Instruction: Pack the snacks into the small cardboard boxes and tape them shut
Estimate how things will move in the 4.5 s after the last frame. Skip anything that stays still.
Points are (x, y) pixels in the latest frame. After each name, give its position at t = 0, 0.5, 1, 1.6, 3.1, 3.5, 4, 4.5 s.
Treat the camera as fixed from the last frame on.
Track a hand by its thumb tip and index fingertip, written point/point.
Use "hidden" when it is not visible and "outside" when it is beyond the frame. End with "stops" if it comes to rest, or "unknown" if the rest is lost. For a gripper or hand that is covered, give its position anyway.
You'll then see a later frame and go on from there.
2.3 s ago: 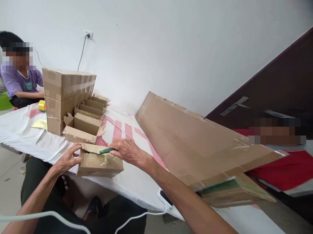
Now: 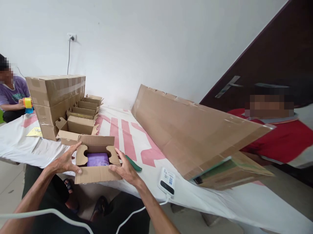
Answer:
small cardboard box: (97, 161) (95, 160) (95, 161) (94, 167) (97, 169) (98, 164) (100, 167) (103, 165)
purple packet: (98, 160) (98, 160) (98, 160) (98, 160) (94, 165) (92, 163) (93, 164) (98, 160)
left hand: (82, 170)/(82, 142) (86, 164)/(82, 140) (73, 150)/(75, 140) (74, 161)/(68, 148) (75, 168)/(78, 156) (80, 164)/(78, 147) (79, 166)/(82, 150) (79, 164)/(88, 149)
right hand: (109, 165)/(113, 148) (105, 161)/(112, 146) (122, 157)/(122, 150) (121, 166)/(124, 157) (99, 170)/(102, 163) (98, 164)/(106, 162) (99, 160)/(103, 158) (103, 154)/(108, 149)

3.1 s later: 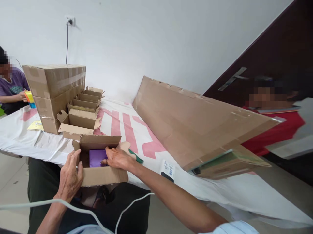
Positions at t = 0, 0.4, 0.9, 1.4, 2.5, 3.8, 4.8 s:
small cardboard box: (101, 162) (103, 157) (104, 160) (107, 158) (110, 159) stops
purple packet: (98, 158) (97, 156) (97, 157) (103, 153) (120, 144) (106, 120) (108, 118)
left hand: (79, 161)/(81, 150) (83, 157)/(81, 141) (82, 159)/(85, 144) (83, 157)/(91, 143) (103, 140)/(103, 129) (99, 129)/(99, 120) (102, 126)/(102, 118)
right hand: (102, 163)/(105, 155) (101, 157)/(109, 155) (102, 153)/(106, 151) (106, 147)/(111, 142) (124, 131)/(126, 125) (109, 119)/(110, 116) unknown

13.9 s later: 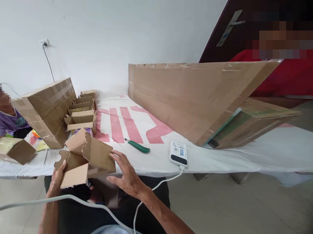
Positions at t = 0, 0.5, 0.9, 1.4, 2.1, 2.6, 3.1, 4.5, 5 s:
small cardboard box: (87, 159) (116, 152) (119, 152) (119, 153) (118, 152) (119, 153) stops
left hand: (68, 159)/(70, 163) (93, 158)/(94, 146) (106, 168)/(101, 150) (108, 173)/(105, 149) (108, 176)/(107, 150) (110, 172)/(102, 153) (109, 173)/(103, 156) (98, 160)/(99, 165) (99, 162)/(99, 163)
right hand: (107, 177)/(108, 155) (129, 154)/(126, 149) (134, 155)/(131, 151) (136, 162)/(139, 162) (126, 157)/(130, 136) (136, 163)/(125, 160) (135, 165)/(125, 162) (140, 172)/(125, 165) (138, 170)/(125, 164)

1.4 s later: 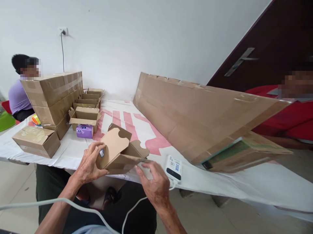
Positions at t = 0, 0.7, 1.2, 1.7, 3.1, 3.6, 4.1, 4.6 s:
small cardboard box: (120, 153) (121, 153) (121, 154) (121, 155) (122, 156) (122, 156) (122, 164) (120, 168)
left hand: (106, 171)/(108, 147) (105, 174)/(110, 149) (110, 170)/(104, 150) (109, 171)/(104, 154) (98, 157)/(99, 162) (100, 159)/(99, 160) (92, 163)/(91, 171) unknown
right hand: (135, 166)/(137, 166) (127, 159)/(136, 140) (136, 167)/(126, 162) (134, 169)/(125, 164) (139, 176)/(126, 166) (137, 174)/(126, 166) (133, 187)/(121, 173) (124, 189)/(115, 178)

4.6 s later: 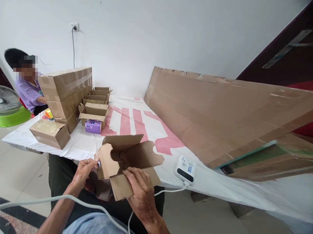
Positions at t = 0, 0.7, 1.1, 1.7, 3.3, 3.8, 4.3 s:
small cardboard box: (127, 162) (128, 163) (131, 163) (132, 162) hidden (126, 155) (127, 154)
right hand: (129, 182)/(122, 171) (130, 182)/(123, 172) (136, 186)/(127, 172) (138, 187)/(128, 172) unknown

